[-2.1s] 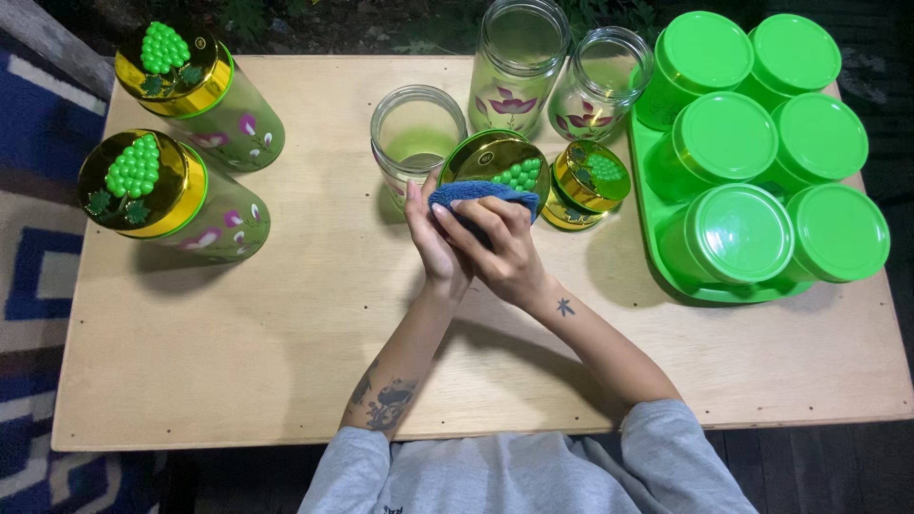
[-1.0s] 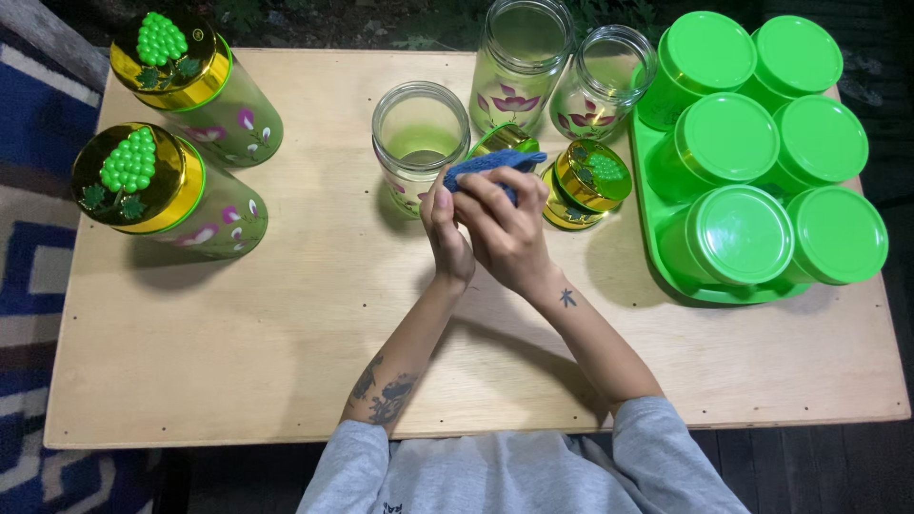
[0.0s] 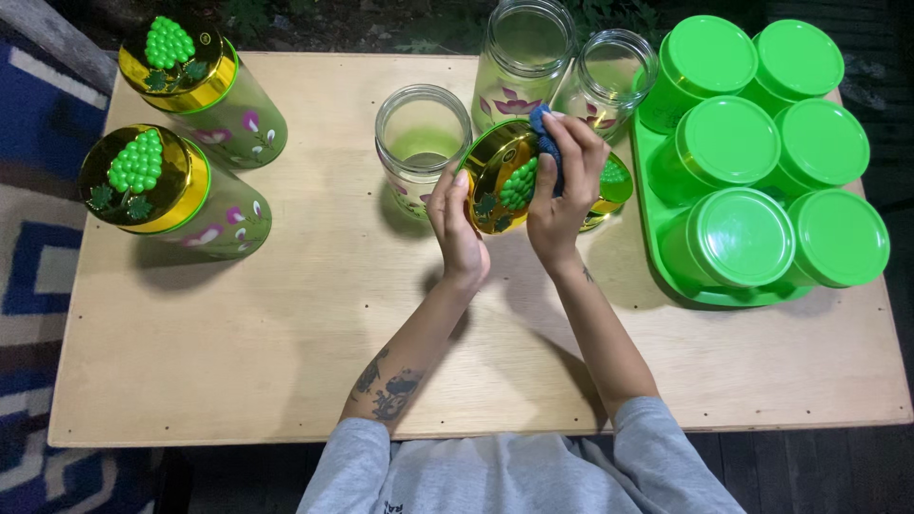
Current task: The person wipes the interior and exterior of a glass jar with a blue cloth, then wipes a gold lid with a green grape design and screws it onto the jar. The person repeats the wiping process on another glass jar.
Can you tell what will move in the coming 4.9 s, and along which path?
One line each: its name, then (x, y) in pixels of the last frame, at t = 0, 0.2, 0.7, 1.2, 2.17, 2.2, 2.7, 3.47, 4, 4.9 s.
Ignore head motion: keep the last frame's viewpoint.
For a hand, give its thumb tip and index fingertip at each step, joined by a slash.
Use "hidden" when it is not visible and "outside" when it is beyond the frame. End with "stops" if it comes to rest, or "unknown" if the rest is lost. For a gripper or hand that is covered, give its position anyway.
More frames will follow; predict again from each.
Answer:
large gold lid with green grapes: (504, 177) (505, 160) (467, 169) (493, 188) (480, 170) (481, 175) (493, 169) (493, 162) (477, 168) (512, 188)
blue cloth: (547, 143) (505, 179) (511, 181) (514, 131) (526, 179) (531, 168) (489, 207) (483, 199) (513, 183) (578, 164)
left hand: (462, 180)/(477, 161) (451, 171)/(468, 169) (397, 180)/(421, 153) (434, 185)/(455, 168) (413, 173)/(438, 151) (416, 174)/(443, 153) (427, 169)/(469, 159) (420, 169)/(453, 161) (410, 172)/(437, 154) (450, 161)/(466, 140)
right hand: (547, 151)/(553, 119) (480, 208)/(477, 184) (485, 210)/(476, 193) (513, 160)/(514, 126) (521, 197)/(514, 173) (531, 188)/(526, 161) (462, 245)/(447, 222) (457, 231)/(447, 203) (486, 208)/(480, 181) (576, 154)/(571, 121)

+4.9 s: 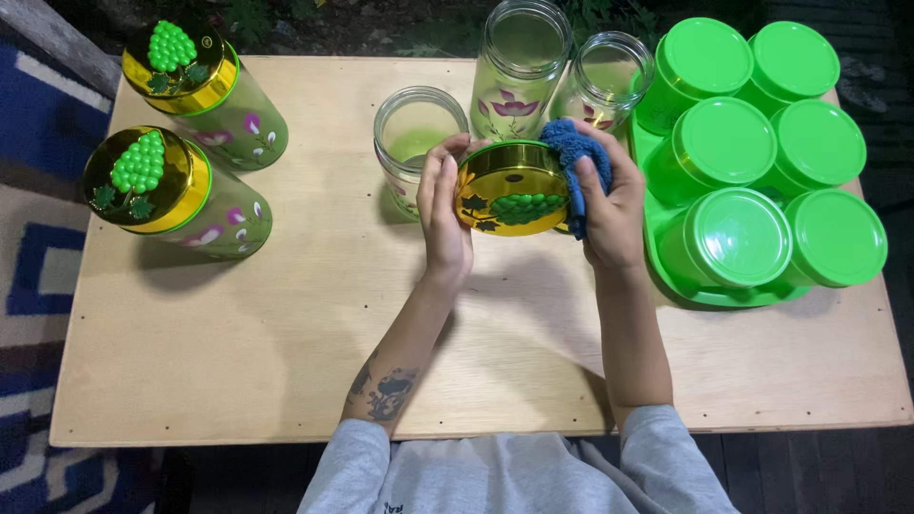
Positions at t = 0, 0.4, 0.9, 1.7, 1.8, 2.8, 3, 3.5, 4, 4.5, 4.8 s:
large gold lid with green grapes: (511, 188) (478, 177) (473, 185) (473, 198) (473, 191) (494, 202) (485, 214) (486, 196) (475, 199) (488, 200) (490, 200)
blue cloth: (577, 164) (519, 221) (505, 212) (491, 239) (502, 256) (549, 153) (498, 151) (503, 224) (491, 176) (512, 165) (490, 209)
left hand: (450, 161)/(466, 140) (476, 189)/(441, 133) (431, 171)/(460, 123) (456, 186)/(463, 128) (447, 184)/(465, 123) (451, 172)/(500, 145) (458, 172)/(503, 165) (439, 166)/(488, 140) (448, 176)/(476, 138) (445, 174)/(489, 130) (439, 172)/(490, 141)
right hand: (574, 154)/(570, 122) (511, 225)/(529, 192) (514, 231)/(489, 211) (495, 245)/(480, 216) (496, 250)/(484, 225) (537, 181)/(550, 124) (506, 191)/(499, 146) (523, 249)/(501, 231) (506, 217)/(487, 178) (516, 193)/(521, 157) (485, 229)/(478, 194)

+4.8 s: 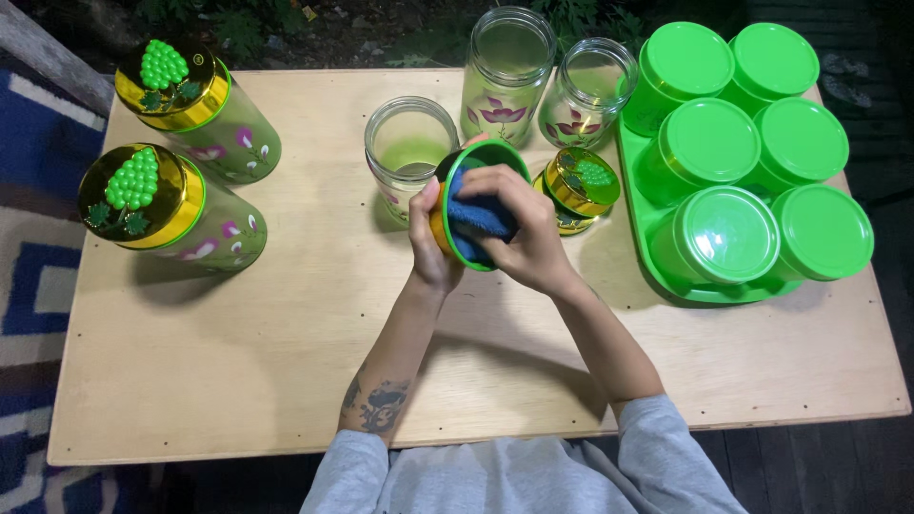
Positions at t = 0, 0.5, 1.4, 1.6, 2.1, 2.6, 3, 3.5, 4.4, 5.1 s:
large gold lid with green grapes: (478, 203) (479, 212) (488, 213) (488, 221) (483, 211) (477, 207) (481, 213) (486, 213) (491, 214) (474, 204)
blue cloth: (478, 211) (500, 177) (491, 226) (496, 268) (481, 242) (479, 219) (504, 212) (500, 246) (510, 258) (492, 235)
left hand: (426, 177)/(476, 144) (437, 179)/(485, 144) (445, 183)/(496, 149) (456, 195)/(509, 162) (440, 182)/(494, 149) (433, 176)/(486, 144) (449, 180)/(500, 146) (457, 182)/(501, 153) (462, 180)/(508, 159) (447, 179)/(477, 146)
right hand: (475, 231)/(466, 197) (501, 202)/(497, 169) (480, 235)/(475, 200) (504, 279)/(475, 256) (476, 255)/(462, 236) (484, 239)/(466, 212) (506, 237)/(487, 208) (509, 261)/(479, 239) (517, 265)/(491, 250) (497, 246)/(481, 220)

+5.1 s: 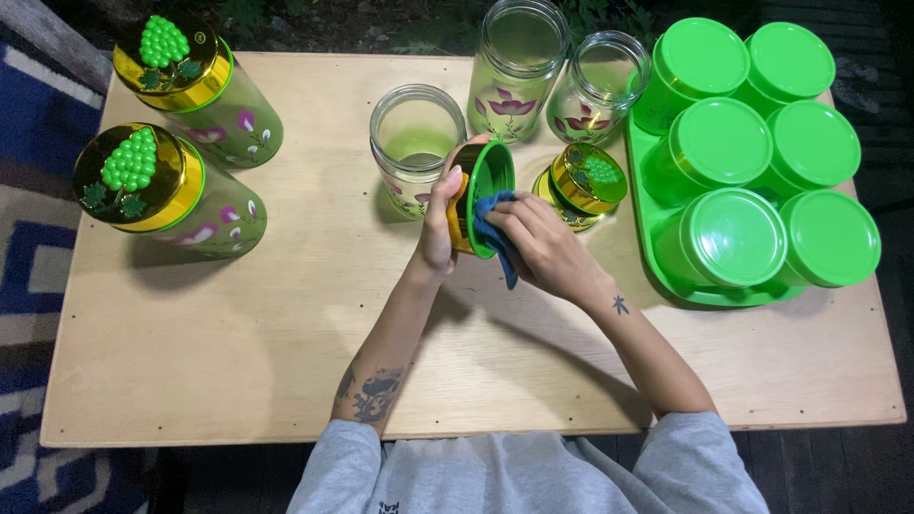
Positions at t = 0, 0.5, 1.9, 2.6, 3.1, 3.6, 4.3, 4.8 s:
blue cloth: (498, 231) (514, 155) (488, 192) (529, 178) (472, 239) (467, 191) (523, 186) (555, 180)
left hand: (455, 173)/(486, 139) (452, 177)/(490, 140) (442, 180)/(470, 118) (459, 161)/(503, 131) (433, 161)/(495, 145) (426, 169)/(493, 142) (466, 201)/(482, 139) (445, 191)/(463, 132)
right hand: (502, 243)/(488, 215) (518, 202)/(491, 187) (476, 225)/(482, 151) (522, 201)/(526, 155) (490, 269)/(462, 245) (488, 223)/(456, 187) (509, 188)/(519, 156) (556, 192)/(557, 150)

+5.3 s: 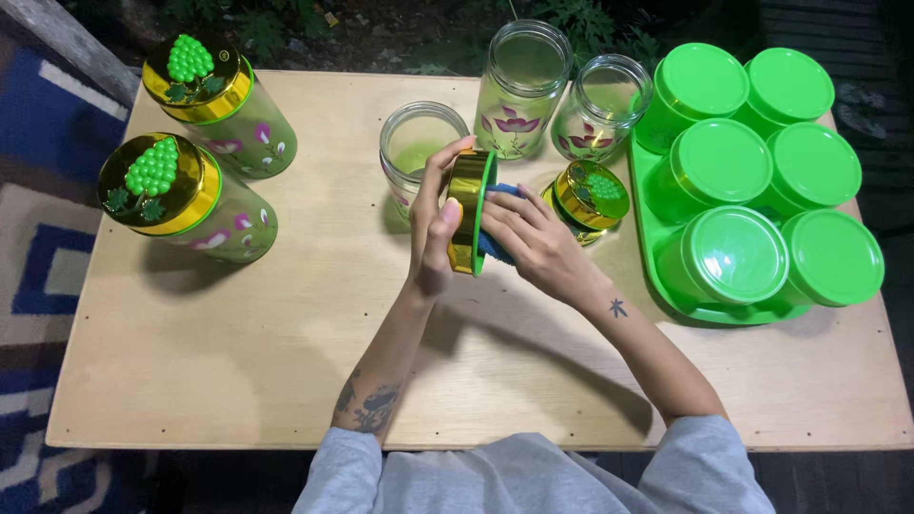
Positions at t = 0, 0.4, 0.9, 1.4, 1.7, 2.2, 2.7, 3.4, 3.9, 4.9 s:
large gold lid with green grapes: (471, 211) (490, 208) (527, 239) (520, 231) (511, 230) (534, 177) (526, 206) (520, 218) (533, 205) (510, 198)
blue cloth: (498, 228) (514, 269) (589, 210) (539, 201) (519, 198) (518, 205) (534, 163) (539, 181) (555, 171) (567, 171)
left hand: (454, 207)/(466, 139) (460, 205)/(481, 147) (508, 201)/(506, 235) (509, 221)/(523, 212) (494, 212)/(523, 203) (484, 211)/(523, 195) (509, 218)/(527, 202) (493, 212)/(517, 213) (507, 226)/(517, 208) (449, 196)/(464, 172)
right hand: (505, 242)/(484, 214) (500, 282)/(499, 246) (578, 207)/(570, 186) (543, 209)/(536, 176) (534, 235)/(525, 209) (509, 253)/(503, 229) (561, 185)/(545, 163) (561, 184)/(547, 167) (577, 155)/(554, 143) (575, 179)/(574, 143)

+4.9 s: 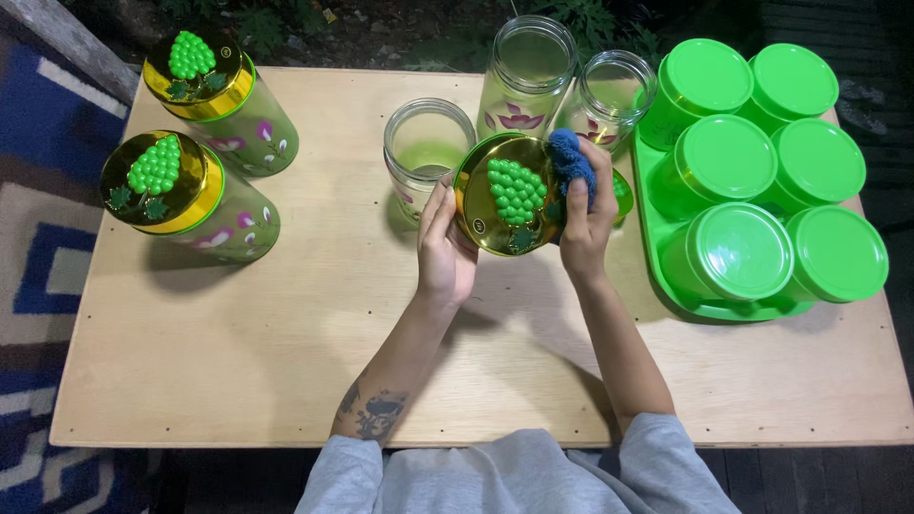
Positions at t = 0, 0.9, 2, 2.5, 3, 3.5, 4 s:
large gold lid with green grapes: (510, 194) (507, 205) (500, 225) (511, 261) (539, 243) (566, 199) (567, 175)
blue cloth: (570, 166) (543, 156) (566, 288) (548, 292) stops
wide glass jar with painted flowers: (427, 160) (427, 160) (427, 160) (427, 160) (432, 156) (465, 184) (474, 191)
left hand: (448, 193)/(463, 168) (466, 192)/(483, 181) (444, 209)/(466, 199) (459, 237)/(482, 237) (461, 206)/(370, 128) (499, 218)/(419, 165) (527, 224)/(431, 183)
right hand: (575, 175)/(574, 138) (531, 191)/(525, 154) (538, 281)/(539, 241) (516, 311)/(536, 216) (536, 292)/(568, 200) (556, 257)/(606, 157) (579, 235)/(595, 116)

